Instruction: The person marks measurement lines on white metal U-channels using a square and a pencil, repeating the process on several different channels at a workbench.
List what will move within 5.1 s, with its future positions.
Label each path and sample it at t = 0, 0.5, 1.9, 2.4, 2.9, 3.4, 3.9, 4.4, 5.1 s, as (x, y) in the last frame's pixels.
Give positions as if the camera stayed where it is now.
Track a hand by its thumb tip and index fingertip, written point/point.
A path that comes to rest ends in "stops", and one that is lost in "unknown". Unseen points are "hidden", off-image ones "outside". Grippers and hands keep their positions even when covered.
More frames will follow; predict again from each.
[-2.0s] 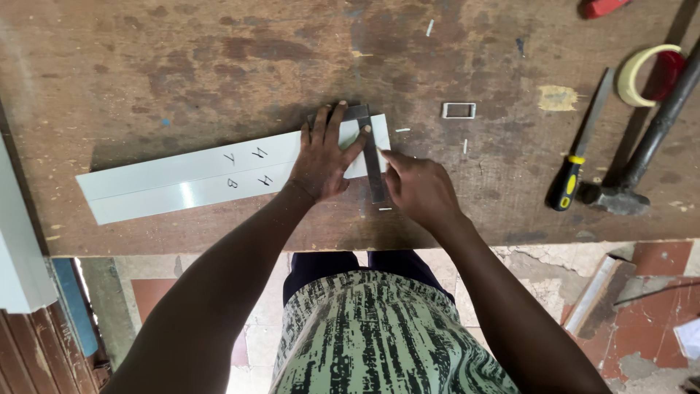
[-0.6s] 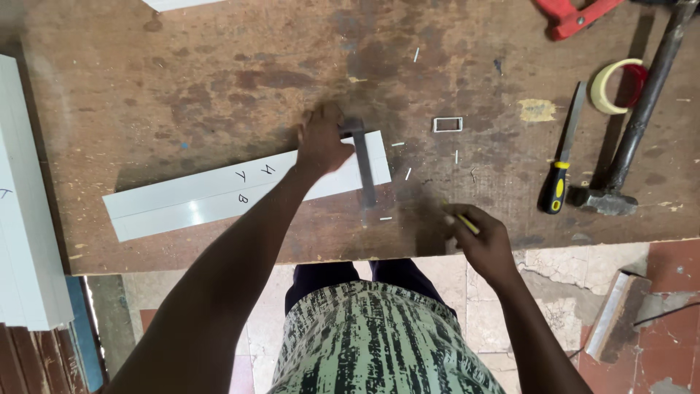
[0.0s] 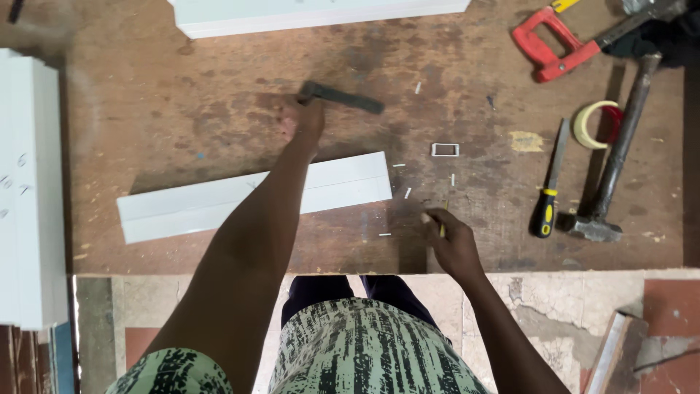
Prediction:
black metal try square: (337, 97) (339, 119) stops
yellow pencil: (443, 224) (405, 206) hidden hidden hidden (428, 218) (455, 165) (485, 108) (461, 195)
white channel marked 4 T: (253, 187) (253, 187) (220, 215) (51, 256) hidden hidden hidden hidden hidden
white channel marked 4 B: (257, 210) (257, 210) (221, 220) (77, 249) (65, 240) (10, 233) stops
white channel marked 2 B: (323, 15) (323, 15) (323, 15) (323, 15) (323, 15) (323, 15) outside (302, 96) (280, 233)
white channel marked 2 T: hidden hidden hidden hidden hidden hidden (308, 17) (298, 110) (279, 199)
left hand: (317, 106)/(301, 102) (216, 223)/(188, 213) (197, 228)/(191, 210) (91, 279)/(68, 268) (81, 276)/(20, 257) (132, 184)/(92, 151) (137, 19)/(122, 1) (119, 114)/(123, 92) (144, 264)/(127, 237)
right hand: (426, 219)/(425, 211) (386, 200)/(390, 188) (409, 213)/(421, 206) unknown

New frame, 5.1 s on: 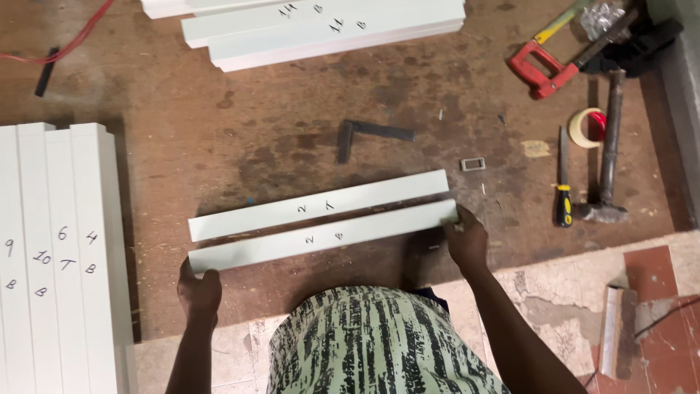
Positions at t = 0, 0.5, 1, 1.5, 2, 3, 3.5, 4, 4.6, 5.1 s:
yellow pencil: (478, 179) (473, 227) (476, 200) (480, 171) (501, 194) (468, 199) (464, 201) (476, 201) (466, 202) (467, 201)
small rectangular metal tube offcut: (472, 164) (472, 164) (472, 164) (447, 190) (427, 192) (422, 195) stops
left hand: (209, 272)/(191, 251) (322, 251)/(322, 205) (316, 230)/(330, 191) (385, 233)/(396, 186) (399, 234)/(442, 193) (393, 239)/(437, 199) stops
right hand: (445, 223)/(456, 206) (450, 229)/(462, 205) (489, 185)/(506, 171) (456, 193)/(466, 163) (476, 204)/(481, 185) (454, 210)/(452, 192) (452, 211)/(451, 194) (460, 207)/(459, 195) (453, 210)/(451, 196) (454, 209)/(452, 195)

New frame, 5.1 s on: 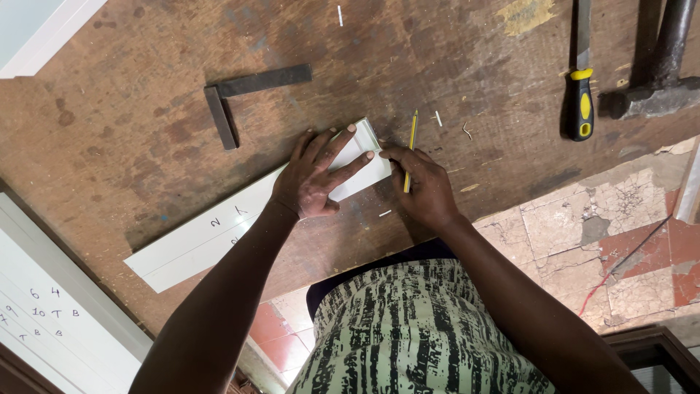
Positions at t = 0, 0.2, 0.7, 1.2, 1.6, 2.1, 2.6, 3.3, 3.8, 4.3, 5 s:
yellow pencil: (410, 151) (411, 150) (414, 124) (415, 145) (412, 151) (416, 150) (410, 153) (392, 151) (406, 122) (466, 75) (400, 140)
small rectangular metal tube offcut: (366, 137) (366, 136) (367, 137) (368, 137) (367, 136) (367, 135) (365, 137) (369, 134) (371, 135) (420, 75) (420, 75)
left hand: (336, 212)/(372, 157) (337, 211)/(372, 157) (340, 211)/(372, 157) (340, 211)/(375, 157) (340, 212)/(374, 156) (340, 209)/(375, 155) (341, 209)/(374, 156) (345, 211)/(376, 157) (346, 212)/(377, 154) (325, 175)/(314, 116) (242, 94)/(212, 86)
right hand: (394, 167)/(384, 152) (395, 167)/(385, 151) (405, 152)/(386, 130) (404, 170)/(386, 139) (402, 170)/(385, 140) (406, 173)/(390, 141) (408, 148)/(404, 130) (380, 149)/(376, 136) (390, 135)/(381, 125) (430, 99)/(432, 86) (390, 163)/(391, 140)

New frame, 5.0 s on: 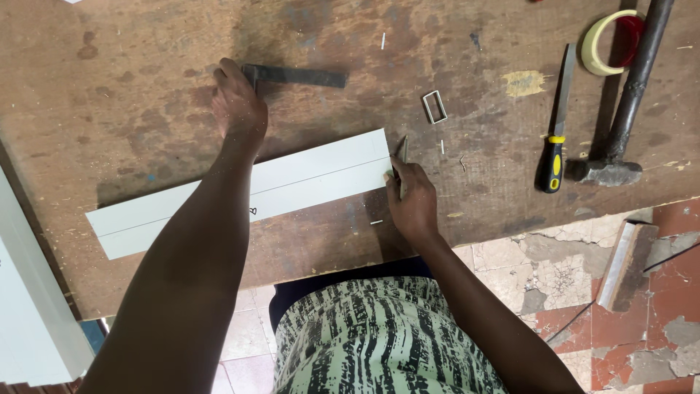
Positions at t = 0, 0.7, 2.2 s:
black metal try square: (282, 76) (350, 159) (358, 166)
yellow pencil: (401, 159) (384, 124) (398, 164)
left hand: (258, 88)/(234, 72) (322, 132)/(325, 116) (342, 203)/(361, 143)
right hand: (389, 177)/(393, 157) (385, 191)/(372, 124) (384, 172)/(386, 157)

